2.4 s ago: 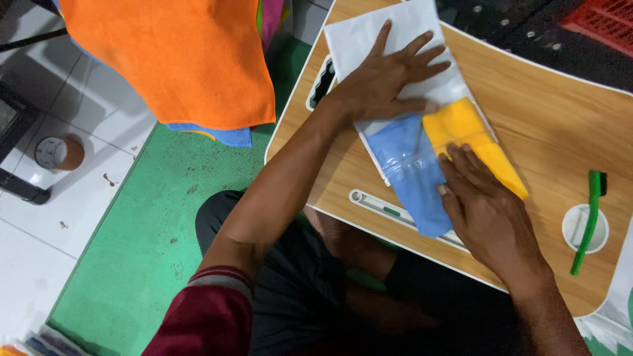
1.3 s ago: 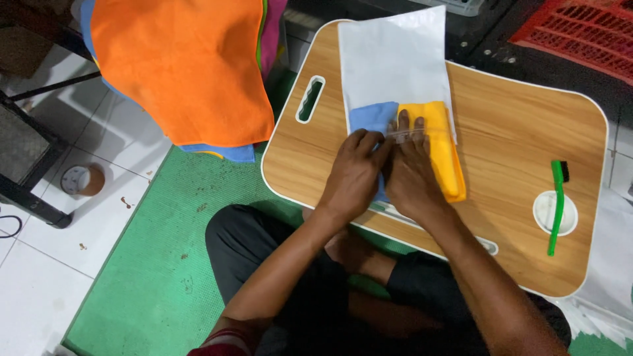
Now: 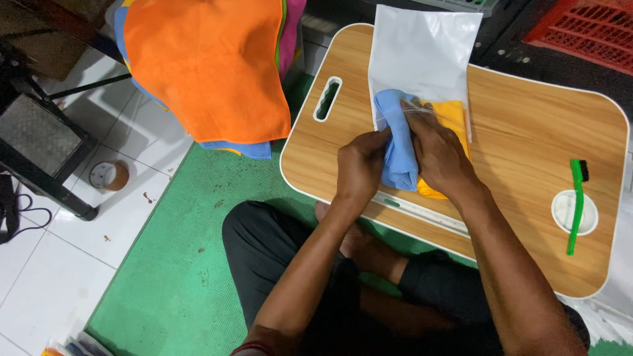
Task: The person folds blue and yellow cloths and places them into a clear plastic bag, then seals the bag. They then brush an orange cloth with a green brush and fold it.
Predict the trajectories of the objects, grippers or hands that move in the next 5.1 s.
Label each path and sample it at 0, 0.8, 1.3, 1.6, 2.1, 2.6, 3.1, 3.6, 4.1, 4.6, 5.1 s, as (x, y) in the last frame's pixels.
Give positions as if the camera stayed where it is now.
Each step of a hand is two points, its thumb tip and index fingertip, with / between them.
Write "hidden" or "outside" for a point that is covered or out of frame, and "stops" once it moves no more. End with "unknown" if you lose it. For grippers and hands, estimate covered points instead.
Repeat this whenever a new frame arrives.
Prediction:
clear plastic zip bag with white back: (421, 81) (417, 77) (399, 69) (392, 76) (390, 96) (390, 96) (398, 101) (389, 97) (379, 92) (382, 103) (378, 108)
folded blue cloth: (398, 140) (389, 137) (382, 126) (374, 132) (368, 144) (365, 143) (373, 143) (371, 135) (363, 110) (361, 128) (358, 127)
folded yellow cloth: (445, 144) (447, 137) (440, 122) (428, 130) (420, 154) (415, 152) (420, 152) (419, 137) (410, 105) (410, 121) (408, 124)
left hand: (386, 140)/(396, 128) (364, 140)/(370, 142) (363, 138)/(367, 139) (358, 143)/(365, 132) (362, 143)/(363, 141) (352, 142)/(360, 151) (364, 138)/(371, 151) (370, 145)/(372, 157) (384, 167)/(393, 164) (364, 148)/(367, 145) (355, 148)/(355, 141)
right hand: (415, 131)/(395, 105) (405, 142)/(388, 103) (401, 138)/(384, 95) (376, 131)/(380, 112) (372, 136)/(363, 119) (381, 141)/(362, 129) (378, 184)/(386, 138) (398, 164)/(385, 131) (392, 130)/(371, 97) (392, 155)/(366, 120) (389, 168)/(378, 118)

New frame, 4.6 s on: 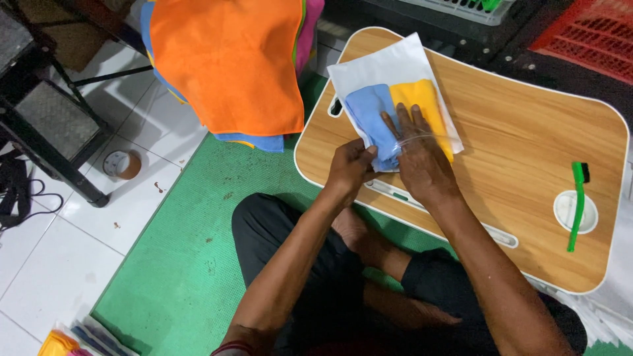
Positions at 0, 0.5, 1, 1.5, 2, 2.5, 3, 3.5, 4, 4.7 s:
clear plastic zip bag with white back: (396, 103) (393, 108) (405, 113) (409, 113) (410, 113) (441, 113) (440, 103) (443, 102) (442, 101) (428, 103)
folded blue cloth: (376, 126) (373, 125) (383, 128) (386, 128) (389, 130) (417, 118) (417, 107) (417, 108) (416, 108) (403, 113)
folded yellow cloth: (423, 121) (421, 123) (429, 127) (431, 131) (436, 127) (463, 130) (458, 126) (462, 122) (462, 120) (454, 118)
left hand: (377, 145)/(379, 144) (369, 145)/(368, 139) (384, 148)/(354, 125) (384, 147)/(356, 126) (386, 151)/(359, 126) (383, 144)/(388, 142) (404, 158)/(386, 126) (385, 140)/(391, 129) (397, 140)/(407, 135) (395, 154)/(426, 121)
right hand: (404, 153)/(381, 118) (401, 165)/(393, 116) (419, 169)/(415, 135) (426, 167)/(428, 146) (433, 170)/(421, 158) (427, 167)/(427, 157) (410, 152)/(412, 137) (428, 149)/(421, 144) (425, 155)/(424, 150) (449, 170)/(436, 160)

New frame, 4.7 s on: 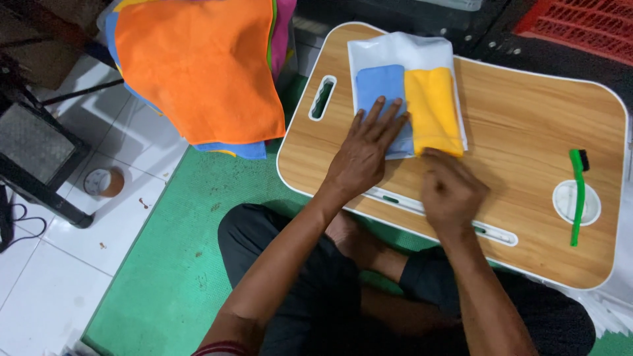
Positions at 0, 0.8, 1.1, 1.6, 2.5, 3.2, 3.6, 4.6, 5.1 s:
clear plastic zip bag with white back: (408, 97) (402, 97) (400, 97) (395, 99) (397, 95) (397, 96) (398, 95) (400, 97) (402, 109)
folded blue cloth: (383, 109) (380, 108) (381, 109) (374, 108) (377, 107) (379, 108) (379, 106) (376, 110) (388, 129)
folded yellow cloth: (434, 111) (430, 110) (428, 113) (422, 115) (422, 108) (423, 109) (422, 108) (426, 111) (438, 107)
left hand: (378, 153)/(407, 116) (381, 152)/(408, 118) (384, 151)/(405, 117) (376, 144)/(395, 109) (374, 144)/(400, 121) (378, 145)/(403, 120) (374, 145)/(403, 120) (360, 156)/(378, 127) (395, 166)/(399, 141)
right hand: (433, 166)/(419, 158) (442, 157)/(437, 141) (446, 162)/(450, 124) (443, 163)/(437, 127) (459, 137)/(453, 134) (441, 156)/(434, 111) (442, 149)/(425, 117) (463, 153)/(457, 136) (493, 116)/(493, 100)

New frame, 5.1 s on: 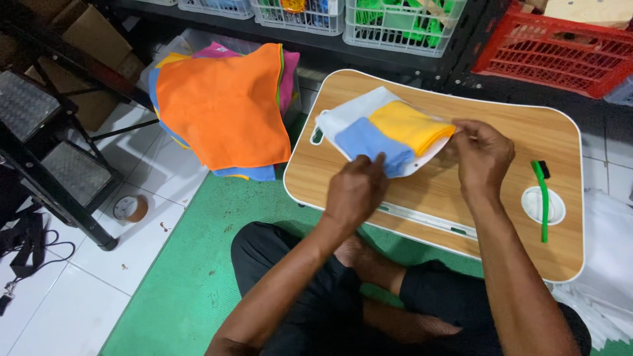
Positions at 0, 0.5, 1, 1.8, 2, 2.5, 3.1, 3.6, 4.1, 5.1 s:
clear plastic zip bag with white back: (384, 131) (382, 154) (392, 153) (431, 171) (426, 165) (459, 150) (409, 168) stops
folded blue cloth: (374, 147) (380, 173) (402, 176) (466, 179) (457, 177) (479, 171) (406, 211) (382, 184) (377, 186) (375, 181)
folded yellow cloth: (410, 127) (414, 147) (411, 134) (406, 148) (404, 149) (414, 161) (383, 166) (414, 154) (410, 153) (406, 150)
left hand: (381, 177)/(383, 155) (422, 140)/(426, 138) (424, 108)/(426, 102) (374, 121)/(373, 120) (370, 118)/(366, 119) (380, 139)/(381, 143) (396, 94)/(395, 96) (406, 149)/(416, 139) (390, 149)/(401, 143) (374, 143)/(375, 119)
right hand: (457, 133)/(455, 121) (410, 197)/(418, 196) (444, 182)/(453, 182) (526, 139)/(552, 136) (518, 136)/(547, 125) (537, 161)/(557, 161) (513, 160)/(522, 158) (466, 222)/(456, 222) (430, 202)/(415, 181) (427, 196)/(401, 176)

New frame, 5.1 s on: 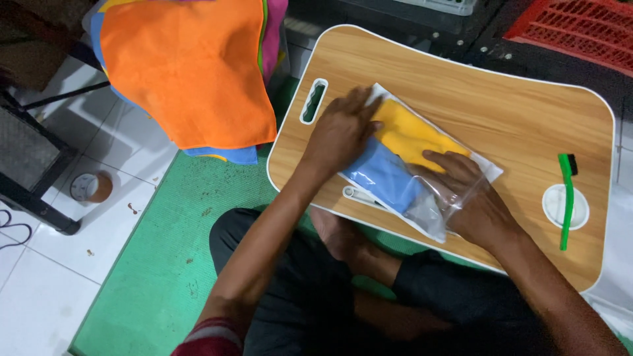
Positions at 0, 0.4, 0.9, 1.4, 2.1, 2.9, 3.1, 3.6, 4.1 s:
clear plastic zip bag with white back: (415, 163) (410, 158) (406, 156) (405, 160) (397, 160) (398, 162) (398, 162) (401, 163) (395, 152)
folded blue cloth: (378, 172) (375, 166) (378, 164) (374, 166) (359, 160) (360, 157) stops
folded yellow cloth: (417, 136) (409, 130) (408, 130) (402, 133) (401, 133) (403, 131) (402, 132) (408, 133) (394, 119)
left hand: (378, 125)/(382, 95) (361, 136)/(357, 110) (383, 164)/(356, 108) (382, 169)/(356, 105) (410, 222)/(394, 150) (405, 197)/(371, 140) (405, 199)/(373, 140) stops
right hand: (437, 193)/(411, 169) (418, 199)/(396, 154) (433, 180)/(402, 159) (415, 176)/(397, 142) (397, 173)/(392, 154) (398, 176)/(391, 142) (400, 174)/(391, 139) (415, 196)/(399, 159) (417, 163)/(382, 141)

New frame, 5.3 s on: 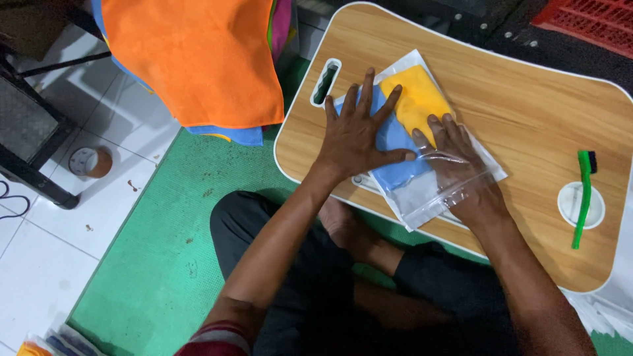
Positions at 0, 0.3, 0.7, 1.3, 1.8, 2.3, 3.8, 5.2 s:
folded yellow cloth: (419, 107) (424, 110) (424, 111) (427, 114) (424, 112) (429, 118) (431, 112) (432, 116)
left hand: (416, 155)/(398, 86) (418, 154)/(397, 92) (415, 153)/(415, 104) (418, 154)/(427, 97) (407, 166)/(425, 86) (416, 145)/(425, 86) (421, 112)/(417, 78) (427, 171)/(425, 106)
right hand: (417, 176)/(417, 132) (434, 167)/(425, 148) (440, 167)/(425, 134) (436, 160)/(432, 126) (442, 174)/(423, 135) (441, 185)/(412, 158) (406, 175)/(412, 162) (473, 203)/(458, 176)

